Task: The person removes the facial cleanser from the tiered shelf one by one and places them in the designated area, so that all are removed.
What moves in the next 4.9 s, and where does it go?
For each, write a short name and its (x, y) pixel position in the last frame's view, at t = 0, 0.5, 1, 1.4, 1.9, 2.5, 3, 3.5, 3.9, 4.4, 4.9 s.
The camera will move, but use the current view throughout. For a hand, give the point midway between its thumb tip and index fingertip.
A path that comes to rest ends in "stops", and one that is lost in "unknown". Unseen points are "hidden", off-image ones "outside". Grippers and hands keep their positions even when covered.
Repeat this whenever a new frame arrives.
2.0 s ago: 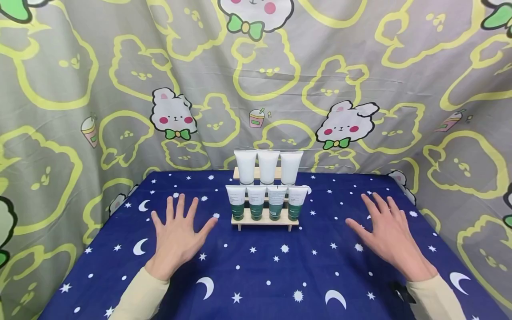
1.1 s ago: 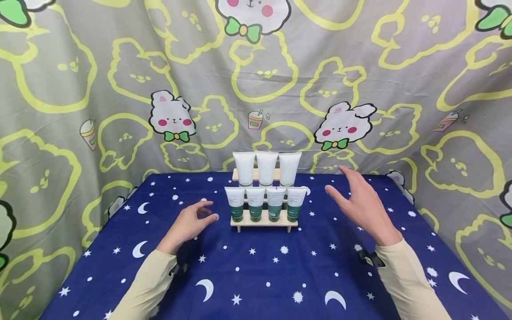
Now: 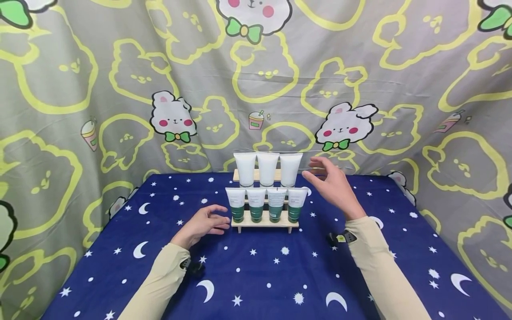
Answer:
white cleanser tube with green cap: (289, 175) (289, 175) (289, 175) (289, 175) (289, 175) (289, 176) (291, 176) (295, 176) (301, 176) (309, 177) (314, 183)
right hand: (307, 165) (300, 167) (297, 168) (295, 170) (294, 170) (293, 170) (294, 171) (299, 170) (305, 169) (314, 170) (321, 175)

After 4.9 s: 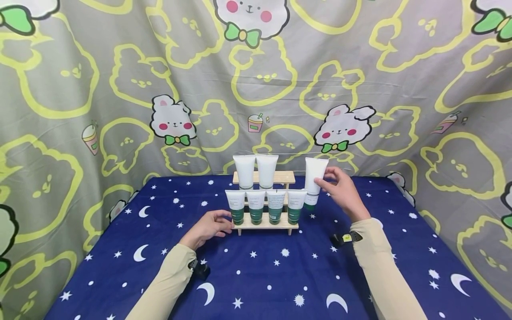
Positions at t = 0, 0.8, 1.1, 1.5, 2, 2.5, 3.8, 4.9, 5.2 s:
white cleanser tube with green cap: (313, 184) (316, 192) (317, 194) (317, 197) (315, 200) (312, 202) (312, 211) stops
right hand: (320, 176) (324, 184) (325, 185) (325, 187) (323, 190) (319, 191) (318, 200) stops

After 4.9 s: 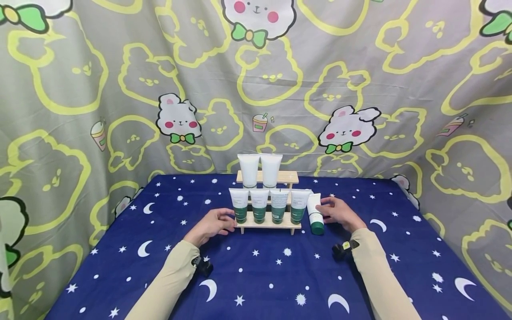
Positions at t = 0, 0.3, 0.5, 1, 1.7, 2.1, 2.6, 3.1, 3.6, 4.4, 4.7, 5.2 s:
right hand: (319, 206) (321, 204) (324, 199) (323, 181) (309, 169) (298, 163) (287, 159) (279, 157) (275, 159) (272, 163) (273, 163) (281, 157)

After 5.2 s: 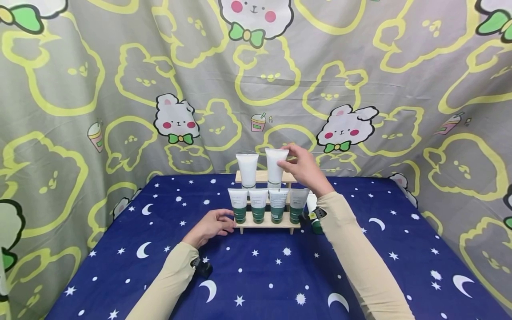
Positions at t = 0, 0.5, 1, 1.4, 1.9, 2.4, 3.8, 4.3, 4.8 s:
white cleanser tube with green cap: (275, 172) (287, 162) (306, 157) (318, 160) (332, 172) (340, 184) (335, 209) (333, 211) (332, 215)
right hand: (279, 157) (295, 147) (315, 143) (329, 147) (345, 157) (356, 166) (346, 187) (346, 190) (343, 196)

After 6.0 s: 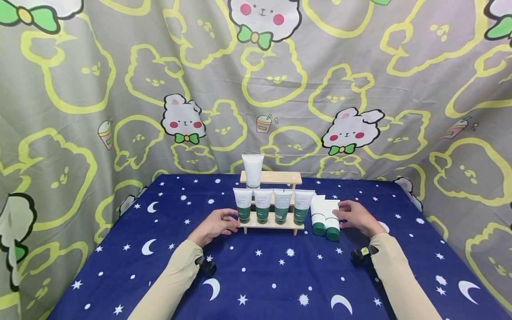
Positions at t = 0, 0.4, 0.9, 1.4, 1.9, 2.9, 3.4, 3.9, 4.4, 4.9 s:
right hand: (337, 210) (338, 204) (336, 185) (317, 168) (288, 161) (259, 159) (257, 161) (259, 162) (259, 162) (268, 158)

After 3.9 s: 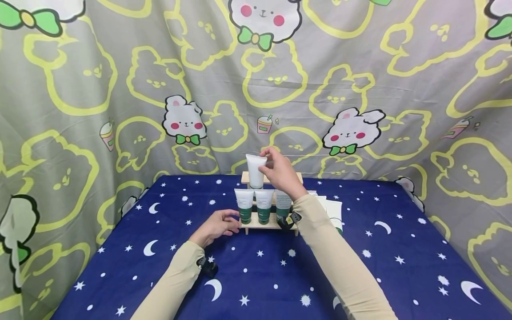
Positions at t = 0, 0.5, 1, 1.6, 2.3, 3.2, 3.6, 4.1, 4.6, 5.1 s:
white cleanser tube with green cap: (256, 177) (256, 178) (262, 174) (279, 165) (299, 161) (329, 170) (332, 179) (341, 190) (326, 199) (314, 206)
right hand: (260, 162) (260, 163) (269, 159) (290, 151) (312, 147) (343, 150) (348, 159) (356, 170) (338, 178) (322, 186)

